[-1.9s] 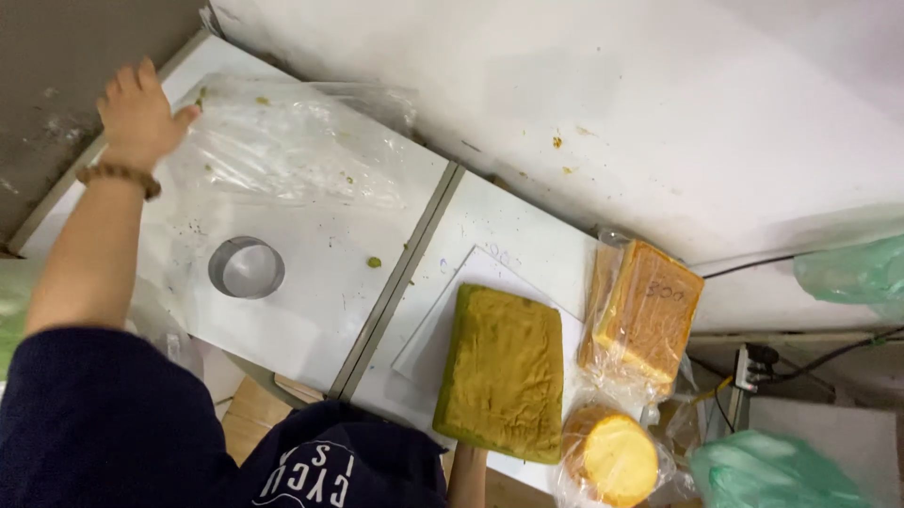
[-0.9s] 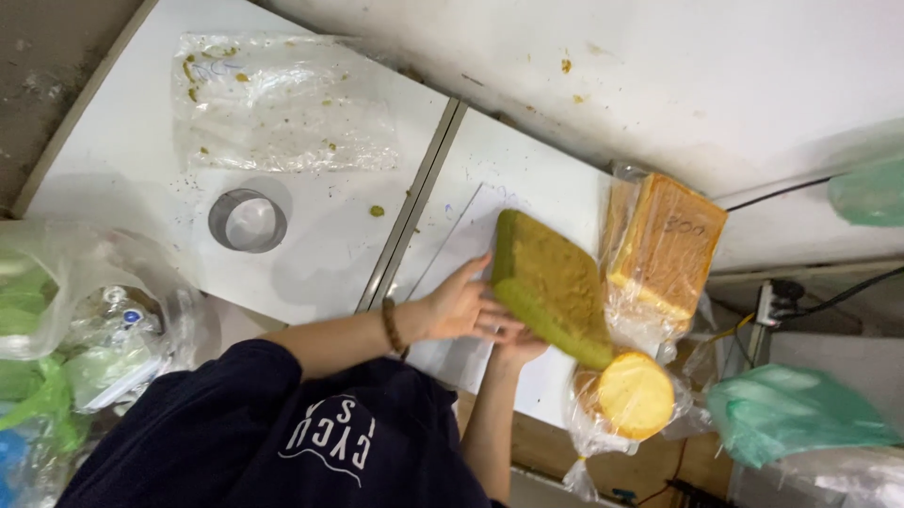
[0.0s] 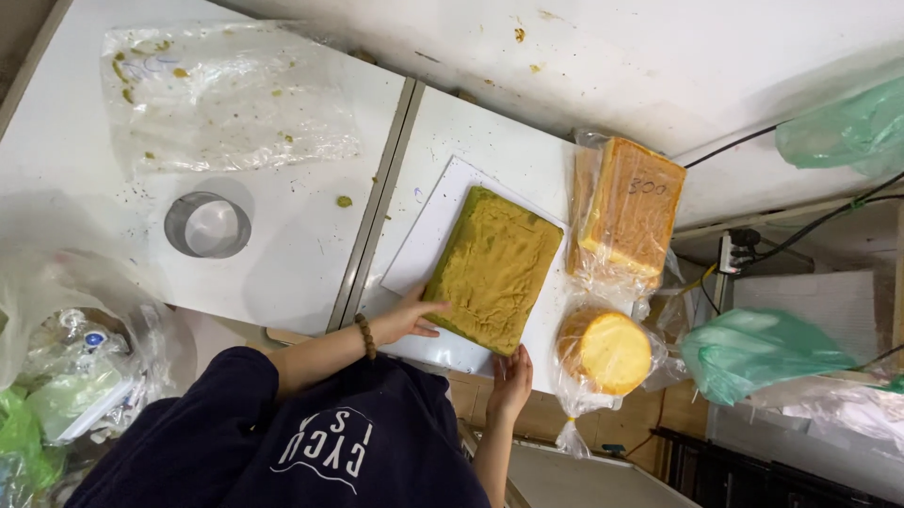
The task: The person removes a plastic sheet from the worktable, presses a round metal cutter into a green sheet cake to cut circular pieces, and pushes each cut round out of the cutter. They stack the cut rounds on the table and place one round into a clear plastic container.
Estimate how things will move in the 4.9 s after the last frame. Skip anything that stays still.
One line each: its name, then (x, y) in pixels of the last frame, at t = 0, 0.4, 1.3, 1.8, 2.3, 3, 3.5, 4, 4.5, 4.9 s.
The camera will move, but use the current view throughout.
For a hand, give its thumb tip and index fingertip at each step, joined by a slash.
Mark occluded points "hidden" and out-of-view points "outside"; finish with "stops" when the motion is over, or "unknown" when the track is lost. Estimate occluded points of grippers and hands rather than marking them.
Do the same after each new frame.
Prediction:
green sheet cake: (492, 270) (494, 267) (505, 256) stops
round metal ring cutter: (208, 224) (208, 224) (226, 230) (448, 302) (459, 301) (450, 300) (457, 295) stops
left hand: (446, 297)/(438, 286) (450, 305)/(440, 273) (264, 252)/(181, 203) (440, 341)/(433, 267) (447, 338)/(433, 252) (438, 336)/(428, 257) (434, 292)/(432, 274) (433, 288)/(434, 271) (450, 249)/(442, 217) (450, 253)/(448, 218)
right hand: (525, 356)/(521, 344) (507, 354)/(510, 343) (497, 371)/(503, 354) (463, 323)/(480, 294) (482, 317)/(493, 292) (470, 316)/(485, 293) (475, 319)/(481, 305) (477, 309)/(494, 294) (492, 265)/(511, 246) (491, 262)/(505, 239)

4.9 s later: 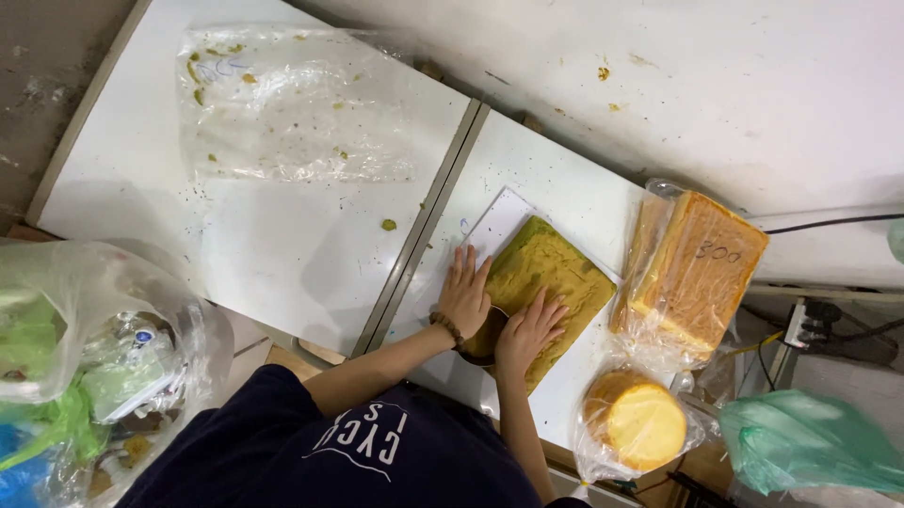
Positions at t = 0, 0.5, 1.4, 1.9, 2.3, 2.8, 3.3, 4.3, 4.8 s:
round metal ring cutter: (484, 336) (484, 329) (472, 336) (494, 311) (504, 316) (493, 343) (547, 290) (581, 379) (536, 381)
left hand: (484, 292)/(487, 256) (492, 282)/(495, 244) (516, 286)/(518, 245) (486, 282)/(467, 286) (479, 298)/(469, 302) (470, 322)/(459, 322) (544, 359)/(555, 307) (541, 399)/(567, 379) (515, 356)/(514, 352)
right hand: (525, 310)/(544, 288) (522, 301)/(544, 282) (516, 290)/(538, 271) (514, 317)/(522, 328) (528, 326)/(533, 335) (516, 349)/(518, 355) (571, 310)/(568, 323) (606, 405)/(593, 416) (561, 401)/(548, 417)

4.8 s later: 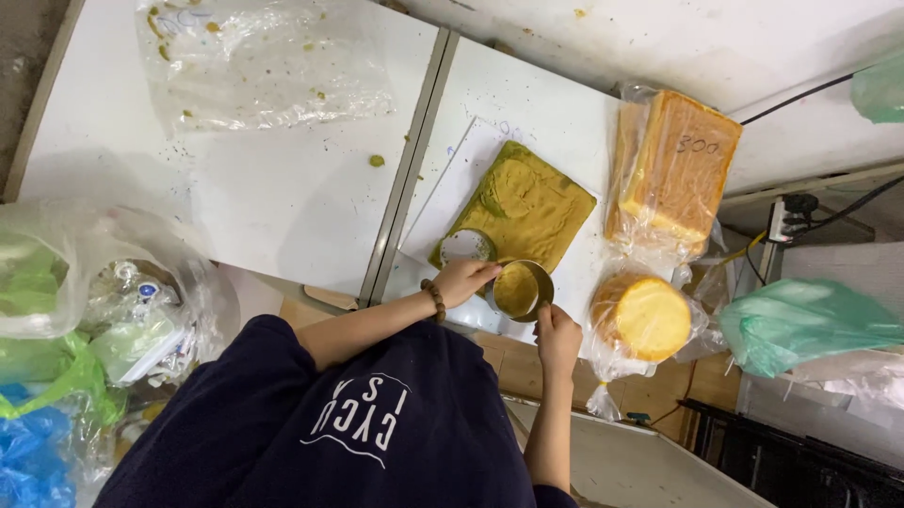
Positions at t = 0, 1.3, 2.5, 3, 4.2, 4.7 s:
round metal ring cutter: (520, 289) (507, 290) (508, 284) (508, 282) (496, 282) (502, 272)
left hand: (497, 269)/(497, 269) (490, 279)/(486, 266) (498, 271)/(482, 279) (541, 242)/(541, 215) (530, 237)/(540, 213) (536, 224)/(550, 197)
right hand: (546, 301)/(536, 321) (534, 301)/(525, 295) (537, 255)/(551, 247) (544, 245)/(563, 232) (537, 237)/(562, 228) (540, 229)/(567, 222)

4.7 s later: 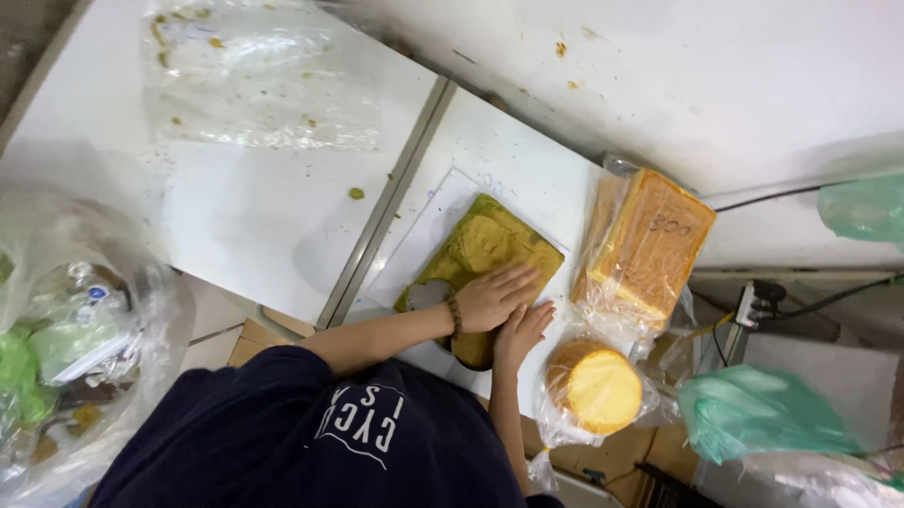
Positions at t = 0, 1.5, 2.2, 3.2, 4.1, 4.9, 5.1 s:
round metal ring cutter: (477, 344) (497, 343) (476, 279) (550, 360) (553, 430) (513, 303) (497, 257)
green cake round: (483, 241) (328, 132) (348, 139) stops
green cake round: hidden (505, 347) hidden (394, 134) (343, 110) stops
left hand: (518, 303)/(535, 279) (351, 134)/(310, 96) (490, 309)/(478, 309) (399, 170)/(395, 110) (444, 376)/(465, 375) (477, 239)/(473, 236) (472, 235)/(472, 243)
right hand: (522, 305)/(551, 300) (521, 362)/(514, 373) (502, 295)/(507, 314) (559, 387)/(544, 393) (553, 460)/(532, 465) (532, 328)/(517, 347) (516, 273)/(510, 293)

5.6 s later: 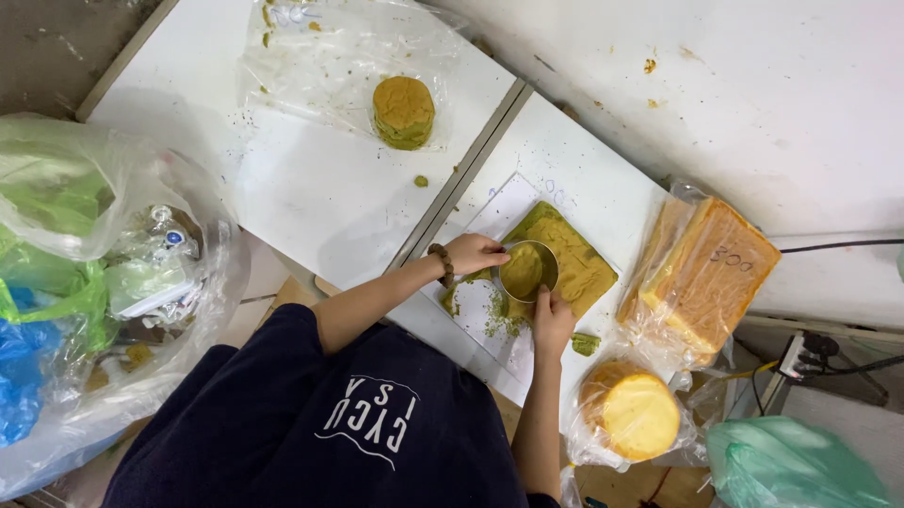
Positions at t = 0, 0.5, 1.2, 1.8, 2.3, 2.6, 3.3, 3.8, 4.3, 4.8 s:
round metal ring cutter: (527, 271) (527, 273) (520, 272) (517, 270) (514, 266) (511, 265) (508, 265) (495, 242) (501, 259) (489, 240)
left hand: (506, 258)/(502, 252) (504, 260)/(503, 249) (543, 215)/(529, 187) (530, 216)/(530, 193) (526, 213)/(529, 187) (519, 216)/(525, 185) (524, 210)/(520, 183) (431, 221)/(436, 208) (483, 274)/(490, 263) (519, 260)/(510, 260)
right hand: (544, 285)/(540, 300) (543, 288)/(539, 307) (567, 239)/(580, 235) (559, 234)/(575, 226) (554, 233)/(573, 223) (550, 230)/(567, 217) (545, 230)/(568, 219) (467, 264)/(530, 228) (481, 276)/(544, 238) (470, 269)/(529, 224)

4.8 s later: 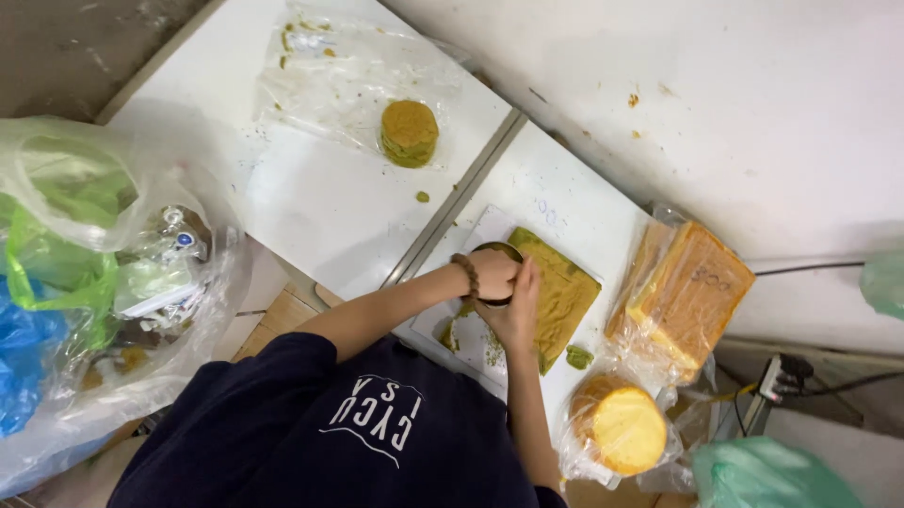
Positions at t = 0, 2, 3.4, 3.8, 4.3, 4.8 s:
round metal ring cutter: (494, 272) (588, 366) (555, 336) (553, 343) (555, 346) (545, 351)
green cake round: hidden (392, 97) (408, 129) stops
left hand: (523, 291)/(513, 291) (406, 132)/(398, 67) (540, 320)/(530, 324) (542, 328)/(527, 327) (562, 331)/(551, 297) (569, 312)/(574, 283)
right hand: (476, 300)/(533, 258) (576, 373)/(632, 386) (578, 355)/(581, 341) (575, 366)/(579, 355) (608, 347)/(606, 338) (585, 325)/(603, 314)

